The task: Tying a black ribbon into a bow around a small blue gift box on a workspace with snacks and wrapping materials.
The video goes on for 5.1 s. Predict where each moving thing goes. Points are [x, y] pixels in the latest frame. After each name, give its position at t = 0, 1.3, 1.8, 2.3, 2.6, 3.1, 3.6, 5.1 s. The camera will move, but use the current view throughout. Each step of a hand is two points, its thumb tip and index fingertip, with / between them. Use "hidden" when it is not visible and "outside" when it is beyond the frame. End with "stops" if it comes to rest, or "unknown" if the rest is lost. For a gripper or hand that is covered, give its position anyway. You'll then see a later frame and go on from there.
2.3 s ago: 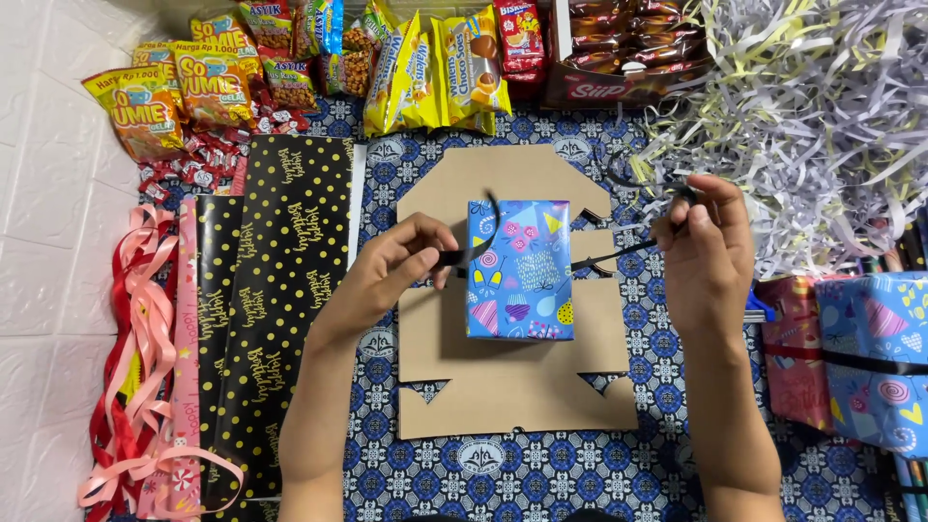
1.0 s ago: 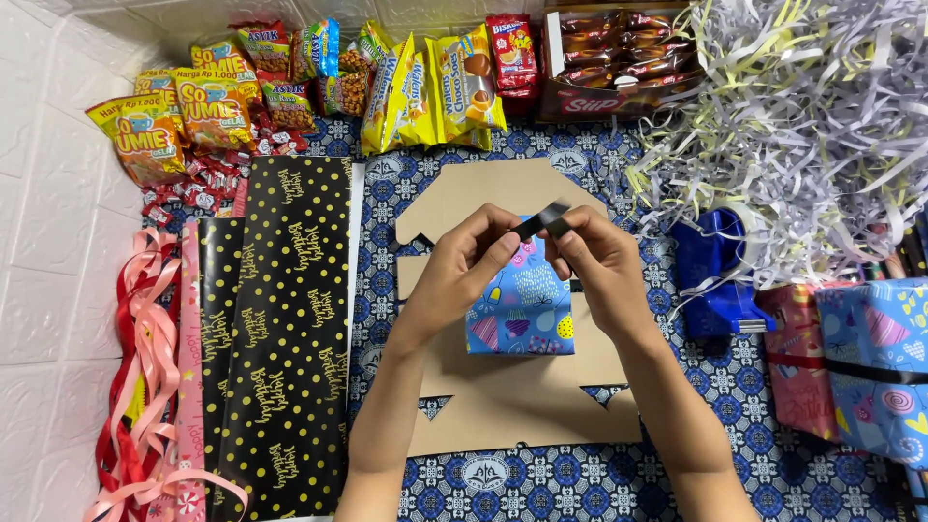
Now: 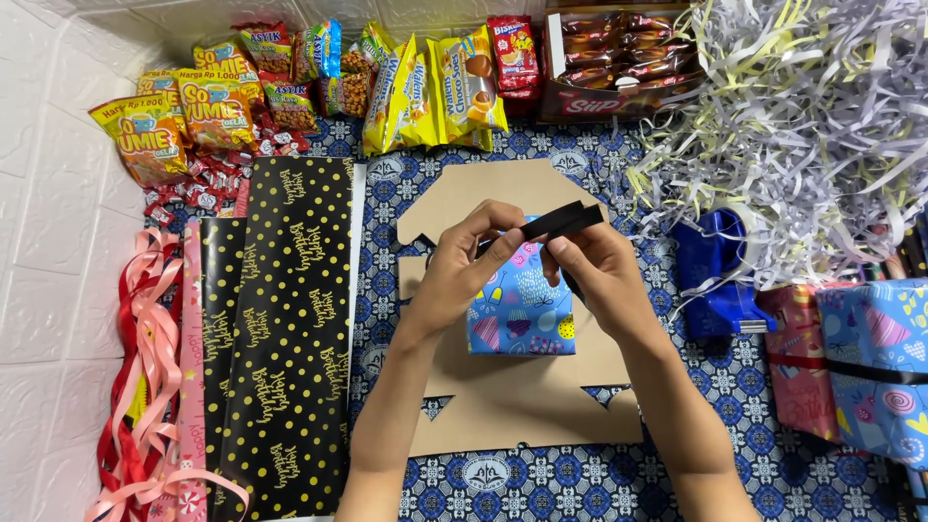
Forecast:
black ribbon: [548, 226] [528, 249] [522, 250] [553, 284] [560, 251] [530, 238] [520, 277] [522, 273]
left hand: [520, 232]/[533, 230] [530, 238]/[537, 238] [522, 236]/[530, 233] [527, 249]/[542, 250] [525, 249]/[548, 236] [440, 243]/[460, 219] [349, 264]/[366, 255] [409, 257]/[403, 232]
right hand: [552, 241]/[541, 243] [546, 255]/[546, 242] [536, 264]/[534, 247] [544, 255]/[531, 245] [581, 230]/[553, 214] [676, 205]/[652, 180] [723, 246]/[703, 240] [701, 287]/[693, 264]

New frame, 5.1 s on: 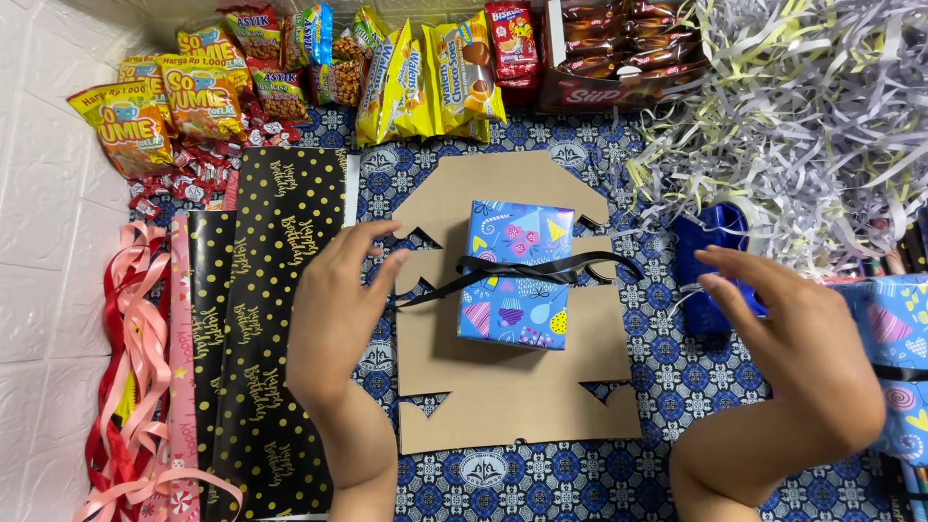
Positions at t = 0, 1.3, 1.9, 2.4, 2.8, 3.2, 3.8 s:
black ribbon: [522, 270] [518, 265] [516, 295] [514, 294] [516, 292] [512, 293] [517, 284]
small blue patterned gift box: [516, 276] [518, 277] [514, 297] stops
left hand: [405, 253]/[399, 227] [476, 270]/[477, 262] [467, 312]/[482, 300] [471, 300]/[482, 296] [476, 303]/[478, 301] [486, 300]/[490, 302] [498, 292]/[497, 294]
right hand: [703, 284]/[695, 260] [548, 271]/[545, 253] [542, 287]/[545, 280] [544, 295]/[553, 287] [558, 288]/[552, 286] [538, 291]/[538, 288] [548, 284]/[543, 283]

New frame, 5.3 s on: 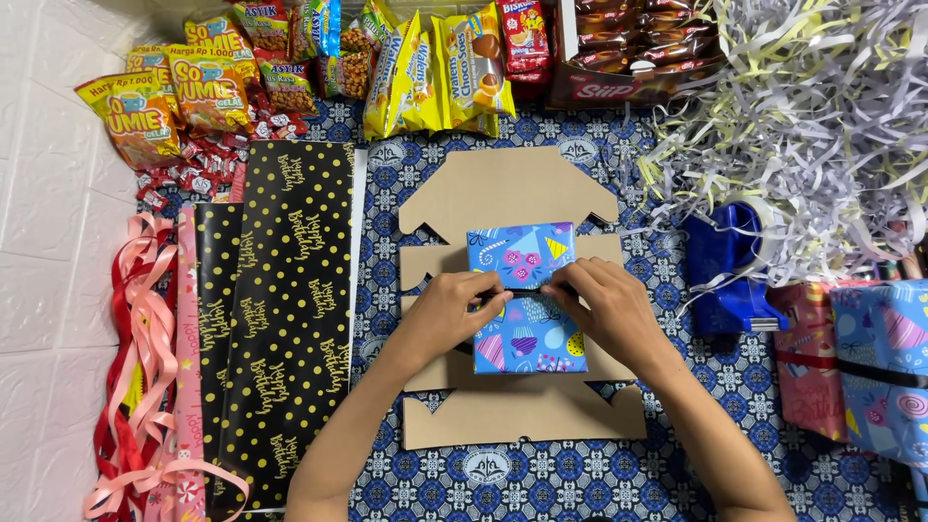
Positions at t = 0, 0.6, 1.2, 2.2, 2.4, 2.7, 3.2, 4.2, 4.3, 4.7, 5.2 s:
left hand: [506, 296]/[497, 304] [517, 292]/[502, 299] [516, 289]/[503, 301] [514, 287]/[495, 302] [517, 288]/[497, 304] [513, 292]/[500, 303] [506, 284]/[490, 311] [506, 289]/[519, 294] [506, 293]/[520, 295] [504, 292]/[525, 292] [501, 300]/[525, 289]
right hand: [551, 286]/[557, 288] [547, 291]/[558, 295] [543, 287]/[552, 290] [541, 303]/[544, 311] [526, 310]/[538, 313] stops

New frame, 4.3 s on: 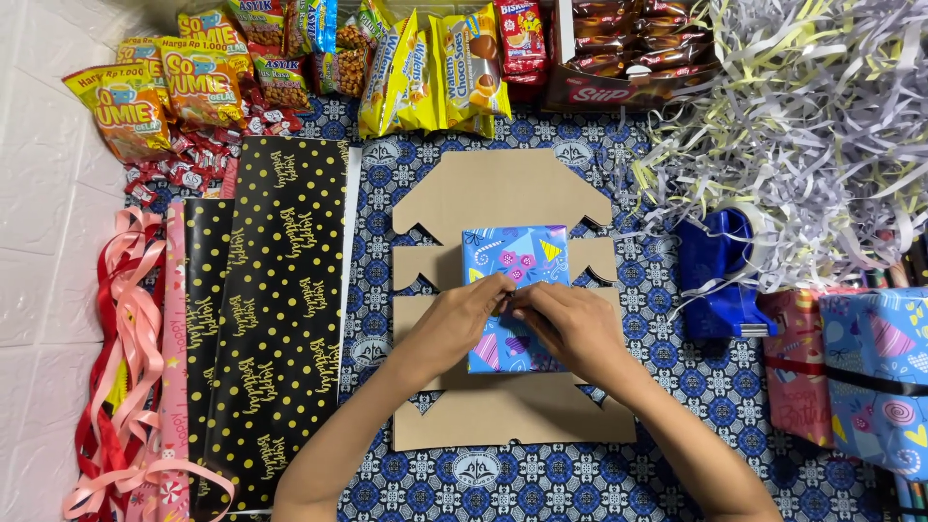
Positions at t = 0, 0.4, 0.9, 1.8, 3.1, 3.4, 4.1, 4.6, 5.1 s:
left hand: [498, 294]/[513, 297] [497, 294]/[517, 294] [493, 301]/[518, 291] [499, 284]/[500, 284] [502, 283]/[501, 281] [508, 287]/[503, 286] [529, 316]/[515, 294] [514, 294]/[505, 295] [511, 288]/[503, 291]
right hand: [519, 308]/[520, 311] [523, 309]/[524, 314] [523, 310]/[526, 315] [526, 315]/[542, 326] [531, 302]/[516, 299] [527, 305]/[511, 303] [525, 305]/[523, 299] [521, 301]/[522, 296] [513, 312]/[518, 304]

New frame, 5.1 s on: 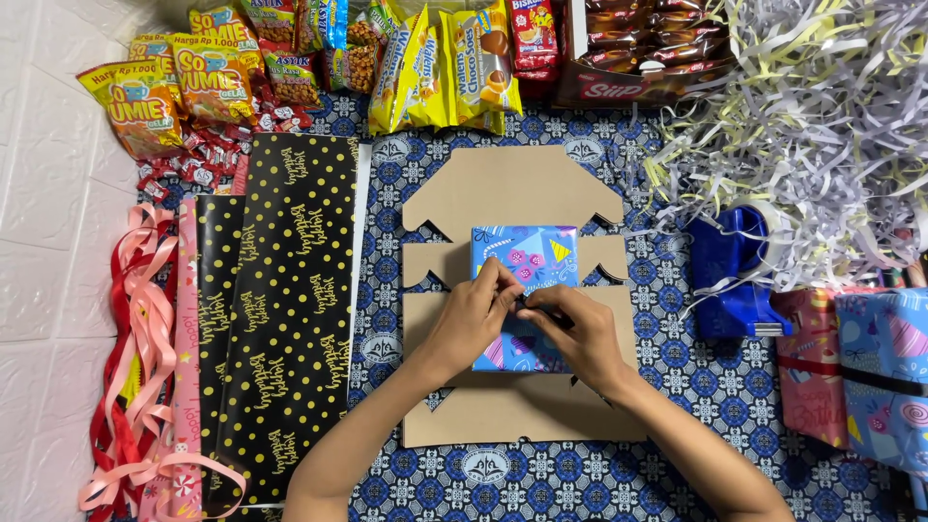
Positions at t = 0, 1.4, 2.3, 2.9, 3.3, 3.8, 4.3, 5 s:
black ribbon: [522, 303] [524, 292] [531, 290] stops
left hand: [522, 286]/[514, 289] [525, 295]/[520, 294] [523, 290]/[520, 290] [522, 286]/[517, 288] [503, 276]/[496, 278] [498, 279]/[489, 282] [433, 255]/[428, 251] [508, 289]/[504, 286]
right hand: [523, 309]/[529, 302] [540, 297]/[526, 283] [546, 289]/[533, 282] [555, 284]/[541, 280] [568, 272]/[562, 274] [574, 267]/[566, 268] [642, 247]/[628, 236] [560, 289]/[552, 272]

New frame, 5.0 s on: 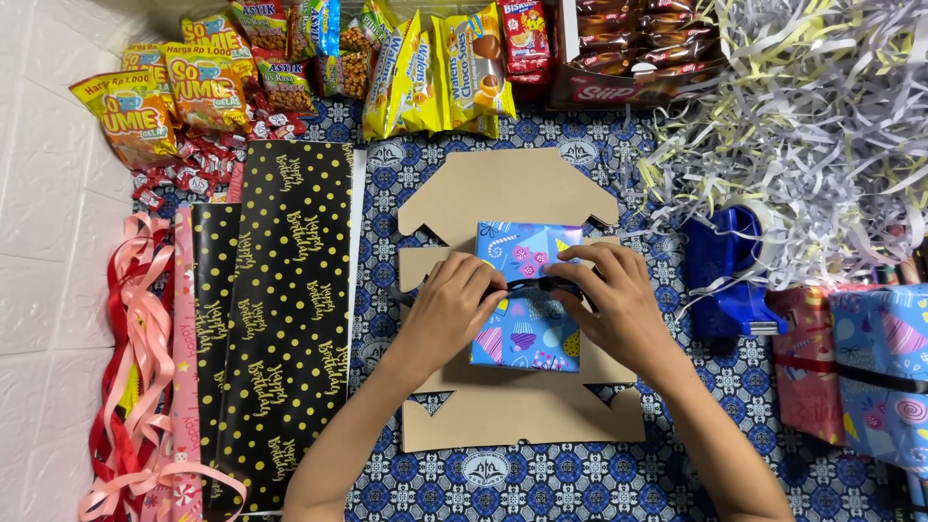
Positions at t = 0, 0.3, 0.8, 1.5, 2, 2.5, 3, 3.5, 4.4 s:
black ribbon: [528, 286] [527, 287] [604, 246] [512, 275] [464, 289] stops
left hand: [504, 292]/[500, 288] [495, 300]/[497, 284] [368, 242]/[404, 246] [133, 285]/[56, 268] [450, 304]/[459, 282] [448, 306]/[455, 287] [459, 296]/[453, 296] [467, 287]/[458, 304] [469, 293]/[449, 310]
right hand: [556, 291]/[548, 275] [557, 290]/[557, 283] [670, 234]/[661, 231] unknown

